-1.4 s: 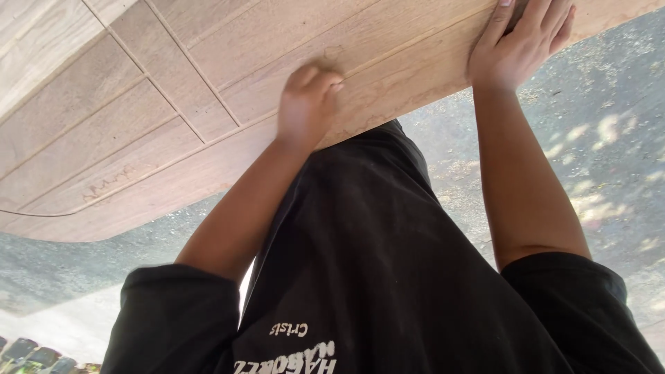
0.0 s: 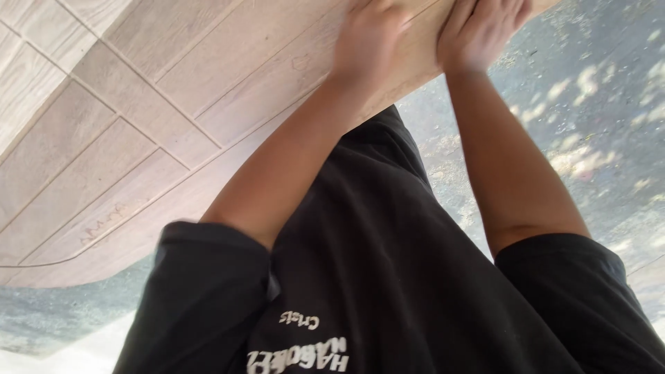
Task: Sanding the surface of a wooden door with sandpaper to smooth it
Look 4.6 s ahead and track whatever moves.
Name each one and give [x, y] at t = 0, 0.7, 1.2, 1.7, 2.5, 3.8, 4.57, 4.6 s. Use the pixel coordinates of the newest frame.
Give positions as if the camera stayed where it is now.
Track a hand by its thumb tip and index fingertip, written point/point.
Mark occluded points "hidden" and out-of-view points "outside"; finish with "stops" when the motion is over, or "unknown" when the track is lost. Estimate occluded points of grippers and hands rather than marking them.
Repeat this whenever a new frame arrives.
small folded piece of sandpaper: hidden [287, 92] [340, 72] [400, 49] hidden hidden [266, 59] [267, 44]
left hand: [382, 29]/[383, 42] [280, 91]/[292, 92] [342, 60]/[346, 72] [390, 47]/[395, 58] outside/[488, 4] outside [245, 62]/[244, 71] [215, 64]/[213, 72]
right hand: outside outside [496, 4]/outside [502, 18]/outside [513, 21]/outside [506, 21]/outside [282, 61]/[277, 51] [279, 46]/[273, 36]

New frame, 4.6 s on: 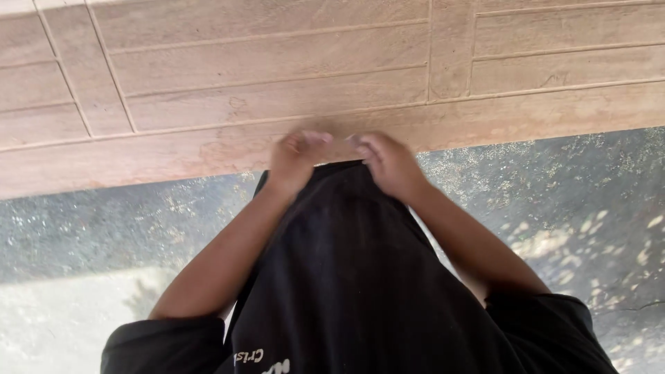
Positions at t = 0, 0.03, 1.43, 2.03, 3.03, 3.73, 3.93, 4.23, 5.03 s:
small folded piece of sandpaper: [348, 139] [352, 129] [315, 66] [311, 65] [304, 81] [272, 115] [285, 114] [258, 124] [308, 104]
left hand: [333, 136]/[323, 141] [307, 129]/[293, 133] [197, 127]/[143, 118] [200, 127]/[141, 118] [206, 137]/[148, 126] [153, 170]/[126, 157] [137, 179]/[118, 155] [138, 183]/[119, 157] [144, 180]/[119, 158]
right hand: [362, 145]/[357, 136] [363, 134]/[358, 126] [320, 59]/[314, 65] [312, 61]/[309, 67] [301, 81]/[297, 77] [270, 119]/[266, 117] [285, 115]/[282, 114] [256, 122]/[258, 124] [309, 104]/[306, 104]

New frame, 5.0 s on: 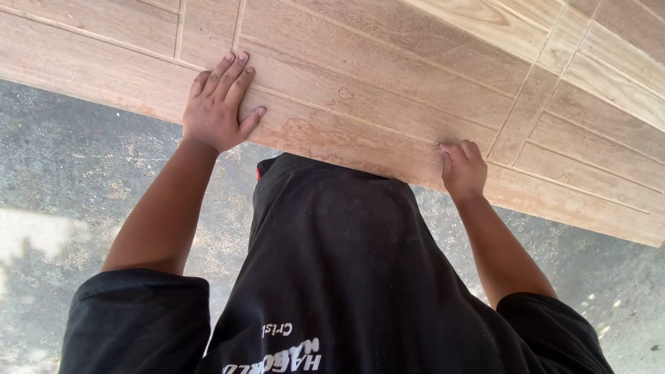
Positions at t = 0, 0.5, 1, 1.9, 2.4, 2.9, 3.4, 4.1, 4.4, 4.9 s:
small folded piece of sandpaper: [439, 148] [441, 147] [377, 122] [324, 111] [321, 109] [303, 101] [263, 86] [257, 84] [255, 84] [251, 85]
left hand: [263, 110]/[252, 68] [263, 108]/[250, 68] [259, 107]/[244, 68] [263, 109]/[247, 72] [264, 107]/[246, 71] [256, 104]/[245, 68] [227, 91]/[208, 56] [234, 92]/[214, 58] stops
right hand: [440, 148]/[439, 146] [438, 148]/[438, 147] [379, 123]/[375, 125] [330, 112]/[327, 114] [326, 107]/[323, 107] [308, 105]/[306, 103] [269, 90]/[265, 87] [249, 82]/[247, 79] [292, 96]/[291, 94] [250, 87]/[260, 91]

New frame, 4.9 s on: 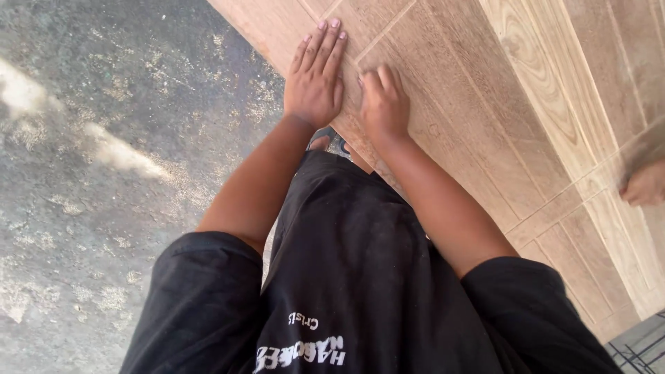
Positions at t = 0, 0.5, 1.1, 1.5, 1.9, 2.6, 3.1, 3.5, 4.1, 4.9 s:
small folded piece of sandpaper: [362, 76] [372, 87] [384, 100] [392, 108] [433, 191] [498, 194] [495, 180] [494, 183] [478, 150] [488, 182]
left hand: [341, 72]/[342, 30] [342, 71]/[347, 27] [341, 71]/[345, 28] [340, 70]/[344, 30] [365, 64]/[357, 18] [401, 98]/[381, 43] [392, 100]/[372, 34] [390, 104]/[362, 35] [407, 101]/[368, 47] [394, 89]/[377, 53]
right hand: [362, 78]/[364, 85] [382, 97]/[382, 98] [365, 73]/[369, 82] [393, 110]/[391, 114] [433, 195]/[431, 192] [497, 193]/[500, 192] [493, 174]/[497, 175] [489, 179]/[495, 179] [470, 151]/[478, 151] [487, 185]/[490, 184]

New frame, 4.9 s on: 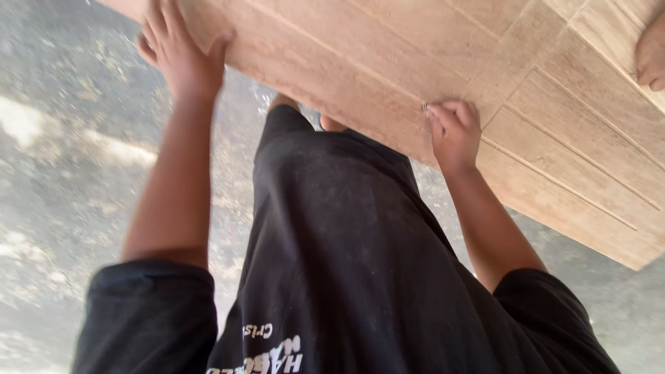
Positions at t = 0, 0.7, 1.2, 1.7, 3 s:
small folded piece of sandpaper: [426, 107] [441, 98] [461, 99] [387, 83] [363, 74]
left hand: [229, 39]/[182, 6] [393, 161]/[408, 166] [398, 138]/[418, 125] [307, 84]/outside [303, 91]/[228, 8]
right hand: [429, 111]/[427, 108] [443, 102]/[440, 102] [469, 113]/[460, 110] [394, 92]/[394, 90] [378, 86]/[370, 80]

